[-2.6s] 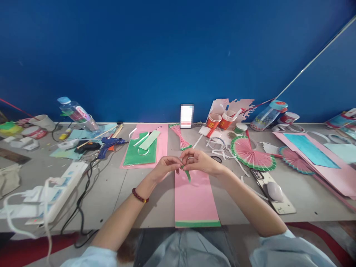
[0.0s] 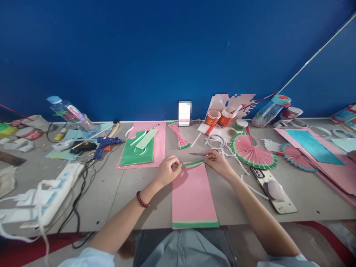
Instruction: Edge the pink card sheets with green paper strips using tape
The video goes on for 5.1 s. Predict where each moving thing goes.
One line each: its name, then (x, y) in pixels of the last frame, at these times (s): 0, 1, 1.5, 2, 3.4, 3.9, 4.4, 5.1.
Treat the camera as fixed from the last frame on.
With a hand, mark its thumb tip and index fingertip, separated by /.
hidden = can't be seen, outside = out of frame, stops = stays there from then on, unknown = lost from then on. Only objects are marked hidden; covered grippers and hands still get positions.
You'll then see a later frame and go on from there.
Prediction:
pink card sheet with green edging: (192, 194) (192, 194) (192, 194) (192, 194) (175, 173) stops
narrow green paper strip: (192, 163) (193, 168) (204, 162) (214, 166) (220, 168) (217, 169) (216, 171) (216, 172)
left hand: (180, 165)/(178, 169) (193, 160)/(187, 164) (208, 144)/(203, 149) (222, 147)/(217, 152) (196, 200)/(197, 186) (207, 203)/(204, 187) stops
right hand: (205, 161)/(206, 156) (199, 175)/(193, 169) (202, 176)/(197, 177) (207, 182)/(206, 185) (204, 170)/(204, 170) (204, 177)/(203, 177) (204, 179)/(203, 179) (203, 178)/(202, 180)

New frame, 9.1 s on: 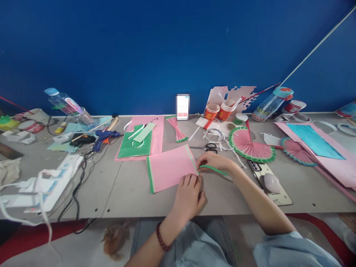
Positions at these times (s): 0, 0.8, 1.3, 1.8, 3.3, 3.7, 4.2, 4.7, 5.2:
narrow green paper strip: (212, 168) (194, 158) stops
right hand: (201, 171)/(199, 172) (193, 161)/(197, 161) (193, 160)/(196, 161) (192, 161)/(197, 161) (193, 161)/(197, 161) (193, 161)/(198, 161) (193, 160)/(198, 161) (192, 156)/(193, 156) (191, 151)/(192, 151)

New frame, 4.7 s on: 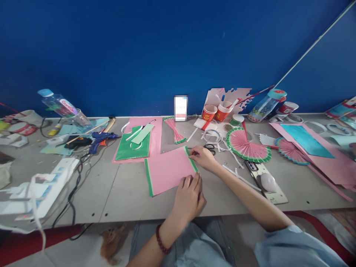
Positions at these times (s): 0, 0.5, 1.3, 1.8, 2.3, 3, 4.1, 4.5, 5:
pink card sheet with green edging: (171, 169) (171, 169) (171, 169) (171, 169) (171, 169) (171, 169) (173, 169) (172, 172) (176, 174)
left hand: (200, 193)/(201, 177) (201, 193)/(201, 177) (201, 193)/(201, 177) (201, 193)/(202, 177) (202, 194)/(202, 177) (202, 193)/(202, 177) (206, 201)/(212, 190) (184, 161)/(187, 151) (186, 146)/(184, 152)
right hand: (190, 157)/(191, 157) (189, 152)/(190, 152) (188, 148)/(188, 148) (187, 148)/(187, 148) (187, 146)/(187, 146) stops

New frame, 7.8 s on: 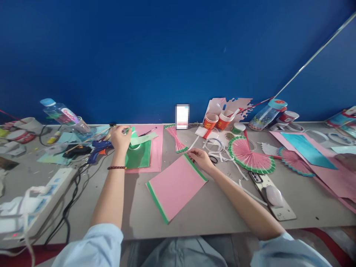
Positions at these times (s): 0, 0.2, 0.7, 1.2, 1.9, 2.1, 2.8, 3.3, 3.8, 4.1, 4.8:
pink card sheet with green edging: (176, 186) (176, 186) (176, 186) (176, 185) (176, 186) (176, 185) (179, 185) (178, 185) (177, 180) (182, 178) (186, 176)
narrow green paper strip: (196, 168) (195, 166) (195, 166) (195, 167) (195, 167) (195, 166) (194, 161) (187, 154) (183, 151) (186, 150) (187, 149)
wide green paper offcut: (132, 135) (128, 122) (145, 119) (139, 137) (138, 143) stops
left hand: (130, 129)/(130, 128) (129, 122)/(130, 121) (141, 117)/(136, 116) (132, 132)/(130, 126) (153, 137)/(152, 135) (173, 147)/(172, 148) (183, 154)/(180, 155) (180, 152)/(178, 155) (180, 151)/(176, 154) (179, 152)/(176, 154) (174, 151)/(169, 157)
right hand: (189, 153)/(188, 154) (191, 150)/(189, 153) (195, 147)/(191, 151) (191, 152)/(189, 153) (194, 159)/(190, 159) (193, 160)/(189, 161) (196, 150)/(194, 151) (189, 158)/(189, 160) (192, 154)/(192, 158) (194, 153)/(195, 156) (197, 151)/(199, 154)

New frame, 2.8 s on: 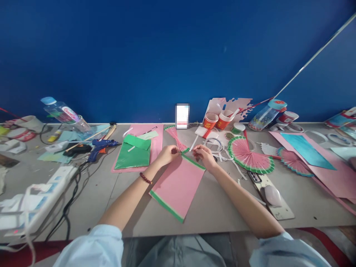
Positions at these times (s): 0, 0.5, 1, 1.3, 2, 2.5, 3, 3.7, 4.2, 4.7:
pink card sheet with green edging: (179, 185) (177, 184) (176, 180) (181, 177) (185, 175) (183, 174) (185, 176) (189, 182) (191, 185) (190, 187)
narrow green paper strip: (193, 161) (186, 153) (182, 150) (185, 150) (187, 149) (184, 148) (183, 150) (182, 155) (181, 157) (180, 157)
left hand: (182, 154)/(179, 155) (180, 152)/(178, 154) (180, 150)/(175, 153) (178, 151)/(175, 154) (174, 150)/(168, 157) (170, 152)/(169, 154) (170, 156)/(172, 155) (172, 165)/(167, 168) (170, 169)/(165, 170) (166, 170)/(160, 168)
right hand: (195, 150)/(194, 151) (188, 158)/(189, 159) (192, 154)/(191, 157) (193, 153)/(195, 156) (196, 150)/(198, 154) (198, 146)/(202, 156) (198, 147)/(201, 155) (196, 148)/(194, 155) (195, 150)/(196, 158) (194, 151)/(196, 160)

